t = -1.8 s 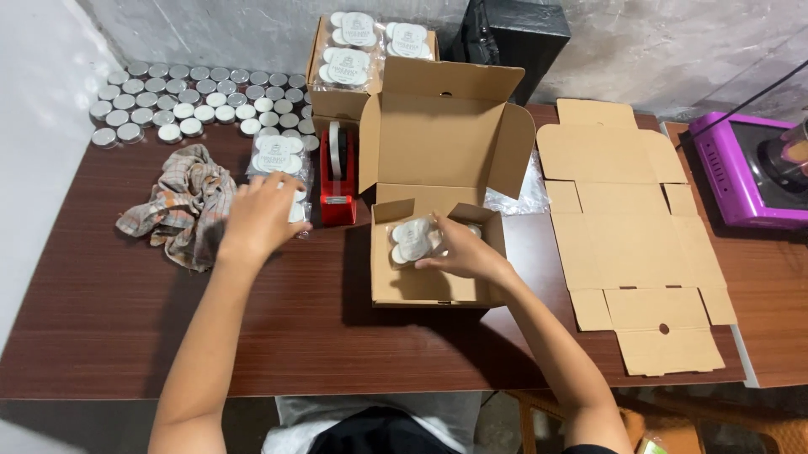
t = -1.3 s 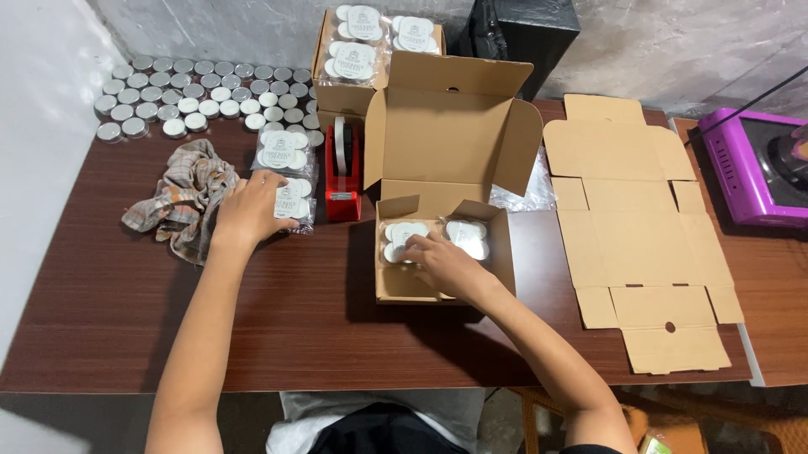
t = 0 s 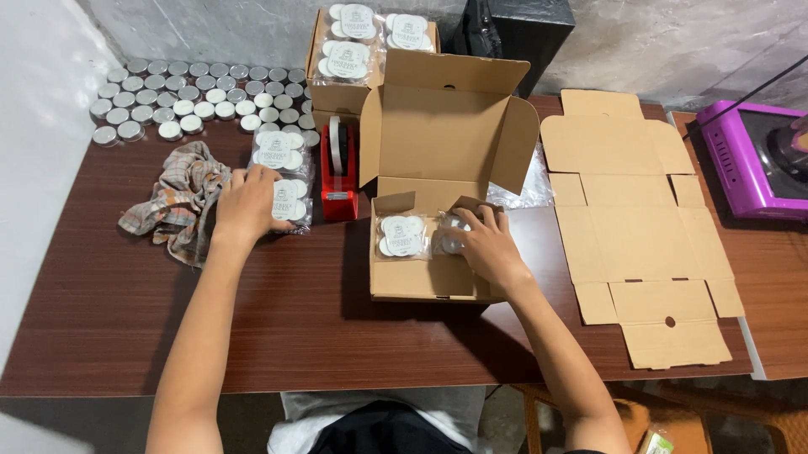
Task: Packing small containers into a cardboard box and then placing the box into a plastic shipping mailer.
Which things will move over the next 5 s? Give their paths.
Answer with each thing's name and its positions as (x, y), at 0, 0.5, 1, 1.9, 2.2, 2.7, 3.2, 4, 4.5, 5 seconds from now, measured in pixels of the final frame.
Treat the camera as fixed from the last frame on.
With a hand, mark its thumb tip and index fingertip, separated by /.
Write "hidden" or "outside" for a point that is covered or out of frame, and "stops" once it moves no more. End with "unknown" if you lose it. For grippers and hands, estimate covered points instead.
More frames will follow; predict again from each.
bagged pack of tealights: (287, 201) (362, 188) (461, 228) (460, 235) (459, 228) stops
bagged pack of tealights: hidden (273, 201) (273, 201) (287, 203) (285, 203) (298, 208) (405, 229) (402, 228) (396, 229) (392, 230)
left hand: (288, 229)/(275, 181) (356, 217)/(350, 158) (371, 225)/(369, 194) (281, 228)/(270, 185) (281, 233)/(263, 186) (296, 244)/(282, 186) (399, 260)/(398, 206) (399, 249)/(394, 219) (366, 239)/(368, 228) (366, 237)/(368, 226)
right hand: (463, 251)/(447, 232) (435, 228)/(450, 186) (465, 235)/(464, 206) (455, 252)/(453, 222) (461, 263)/(463, 252) (431, 303)/(440, 289) (437, 293)/(445, 284) (437, 296)/(439, 278) (410, 258)/(414, 223) (405, 255)/(411, 219)

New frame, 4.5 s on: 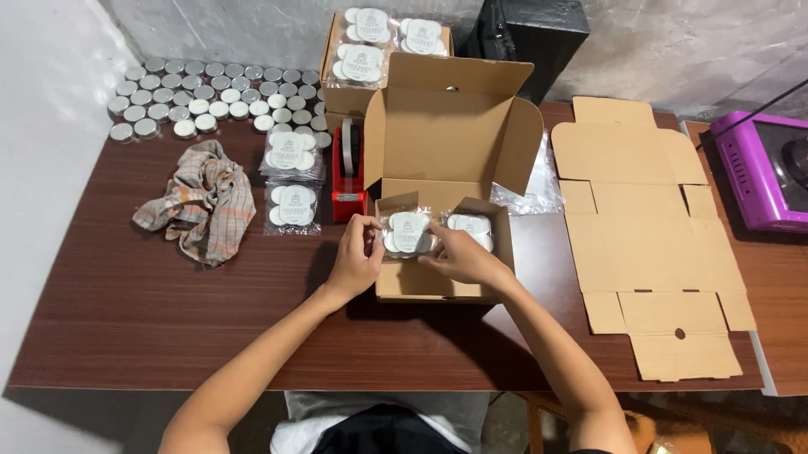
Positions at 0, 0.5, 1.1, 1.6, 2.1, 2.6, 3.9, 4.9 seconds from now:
bagged pack of tealights: (293, 207) (293, 207) (293, 207) (293, 207) (295, 208) (301, 229) (455, 234) (467, 232)
left hand: (376, 243)/(378, 232) (376, 240)/(378, 229) (377, 241)/(380, 229) (380, 240)/(375, 230) (300, 245)/(292, 196) (302, 256)/(288, 206) (440, 235)/(436, 216) (284, 179)/(274, 120)
right hand: (421, 262)/(424, 228) (415, 260)/(422, 224) (419, 261)/(406, 232) (420, 255)/(419, 223) (471, 280)/(472, 263) (475, 266)/(472, 256) (452, 240)/(458, 221) (452, 254)/(450, 229)

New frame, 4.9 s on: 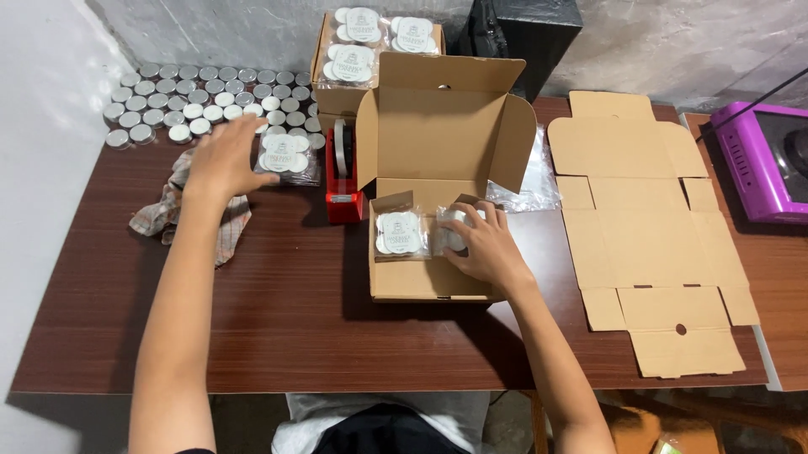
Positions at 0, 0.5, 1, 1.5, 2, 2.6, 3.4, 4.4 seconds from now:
bagged pack of tealights: (284, 154) (286, 155) (317, 140) (418, 214) (400, 228) stops
bagged pack of tealights: hidden hidden hidden (286, 159) (286, 159) (286, 157) (440, 270) (452, 276)
left hand: (277, 182)/(265, 122) (283, 184)/(280, 134) (306, 180)/(296, 106) (376, 205)/(376, 156) (288, 201)/(276, 135) (290, 189)/(270, 139) (368, 232)/(367, 200) (381, 251)/(388, 248)
right hand: (446, 252)/(444, 227) (448, 246)/(448, 217) (441, 223)/(447, 197) (434, 226)/(442, 185) (413, 256)/(416, 207) (448, 236)/(449, 205) (440, 269)/(440, 246) (442, 286)/(443, 269)

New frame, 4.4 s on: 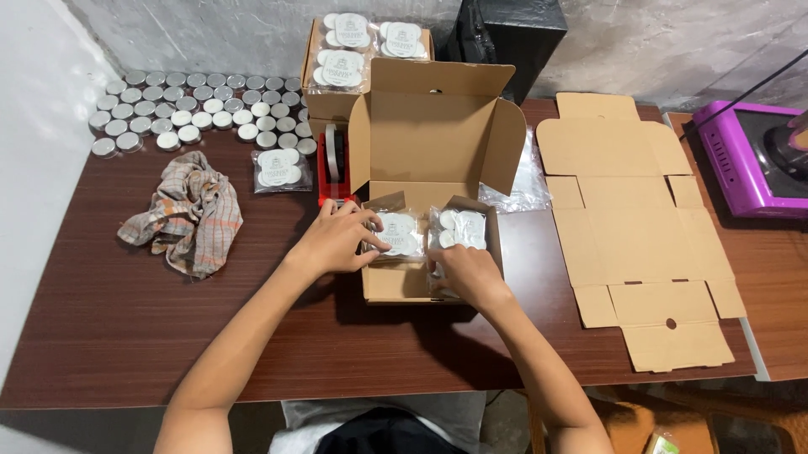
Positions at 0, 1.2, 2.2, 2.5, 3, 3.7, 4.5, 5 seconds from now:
bagged pack of tealights: (280, 169) (282, 168) (408, 262) (402, 276) (393, 280) (392, 279) (395, 288) (399, 287)
left hand: (376, 255)/(382, 252) (288, 201)/(271, 148) (392, 290)/(396, 226) (314, 216)/(309, 188) (377, 251)/(378, 241) (310, 215)/(311, 203) (288, 200)/(279, 164) (291, 211)/(269, 167)
right hand: (437, 288)/(437, 271) (441, 270)/(438, 266) (416, 266)/(419, 228) (417, 284)/(414, 261) (402, 298)/(406, 270) (407, 293)/(389, 283) (407, 307)/(391, 294) (419, 266)/(410, 254)

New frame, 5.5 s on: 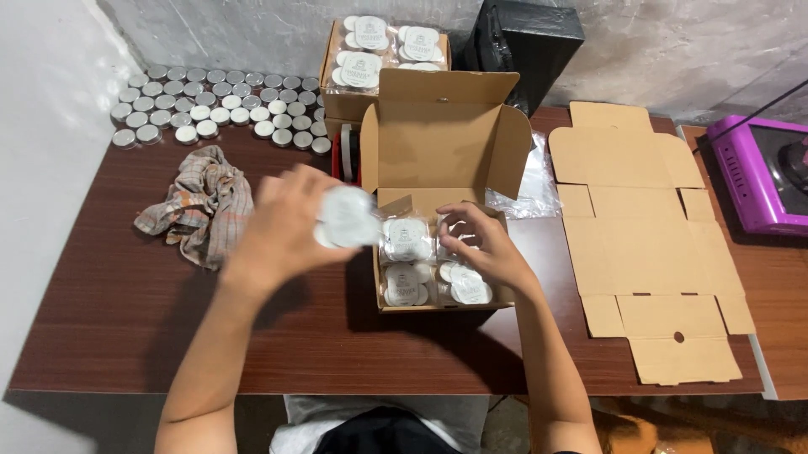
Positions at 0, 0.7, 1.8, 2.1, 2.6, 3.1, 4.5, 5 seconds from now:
bagged pack of tealights: (465, 236) (465, 236) (465, 236) (466, 234) (465, 255) (461, 273) (471, 281) (471, 281)
bagged pack of tealights: (346, 217) (444, 271) (443, 251) (417, 227) (415, 230) (416, 223) (442, 258) (442, 258)
left hand: (349, 255)/(336, 190) (405, 267)/(416, 220) (429, 246)/(427, 219) (403, 220)/(397, 196) (401, 220)/(415, 191) (403, 217)/(406, 195) (400, 234)/(383, 221) (378, 226)/(383, 213)
right hand: (442, 241)/(437, 208) (446, 280)/(444, 260) (443, 241)/(443, 223) (462, 257)/(468, 207) (468, 288)/(468, 238) (453, 281)/(451, 255) (495, 217)/(515, 199) (497, 207)/(488, 203)

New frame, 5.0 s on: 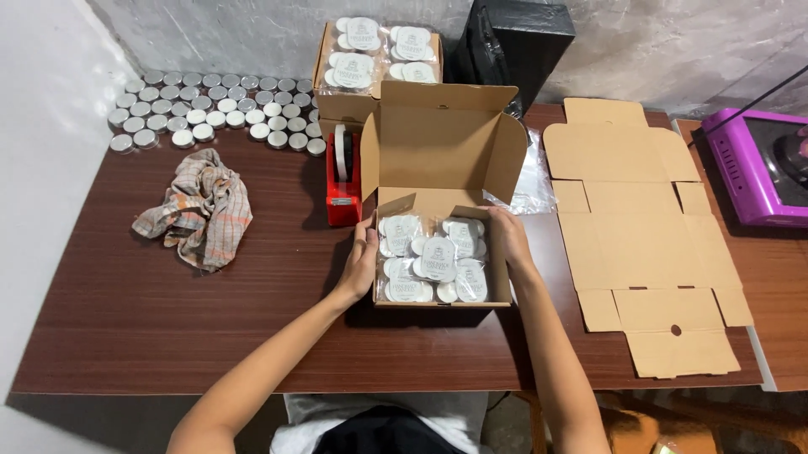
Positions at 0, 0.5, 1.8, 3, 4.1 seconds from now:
cardboard box with hinged lid: (442, 252) (441, 255) (446, 243) (451, 248) (419, 239)
left hand: (372, 226)/(377, 214) (374, 216)/(368, 214) (389, 225)/(383, 184) (394, 289)/(389, 241) (356, 255)/(361, 238)
right hand: (491, 206)/(482, 203) (495, 213)/(502, 196) (525, 197)/(511, 187) (498, 301)/(527, 251) (482, 272)/(479, 271)

